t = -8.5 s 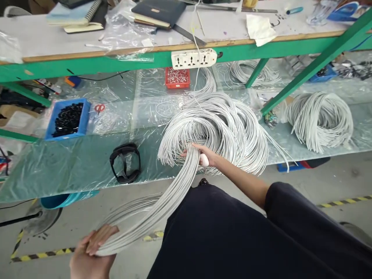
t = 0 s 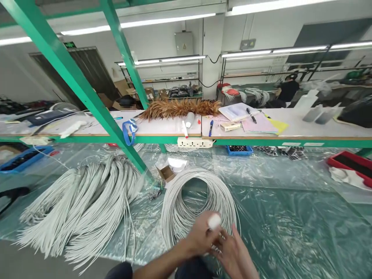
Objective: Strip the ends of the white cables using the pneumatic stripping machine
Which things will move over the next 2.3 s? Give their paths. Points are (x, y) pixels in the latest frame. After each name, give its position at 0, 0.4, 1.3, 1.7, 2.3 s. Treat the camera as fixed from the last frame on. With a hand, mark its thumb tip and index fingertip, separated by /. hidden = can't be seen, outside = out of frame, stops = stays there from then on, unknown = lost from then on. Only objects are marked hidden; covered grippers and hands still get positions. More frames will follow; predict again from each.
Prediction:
white earbud case: (214, 222) (165, 119) (165, 124) stops
coiled white cable bundle: (199, 211) (199, 211) (202, 206) (203, 207) (213, 205)
left hand: (217, 221)/(219, 212) (174, 120)/(165, 117) (197, 179)/(198, 165) (198, 179)/(197, 168) (200, 205)/(204, 189)
right hand: (230, 221)/(212, 226) (222, 258)/(221, 262) (214, 237)/(213, 241) (203, 241)/(202, 245) (204, 184)/(200, 184)

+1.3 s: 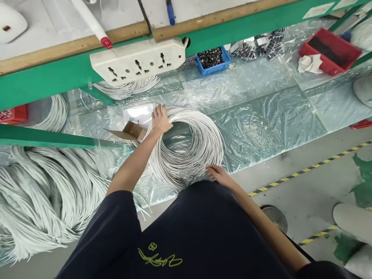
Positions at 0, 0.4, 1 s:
coiled white cable bundle: (187, 149) (188, 149) (199, 146)
left hand: (171, 125)/(165, 107) (172, 125)/(166, 112) (187, 154)/(185, 138)
right hand: (205, 167)/(205, 169) (197, 173)/(197, 175) (182, 130)/(177, 131)

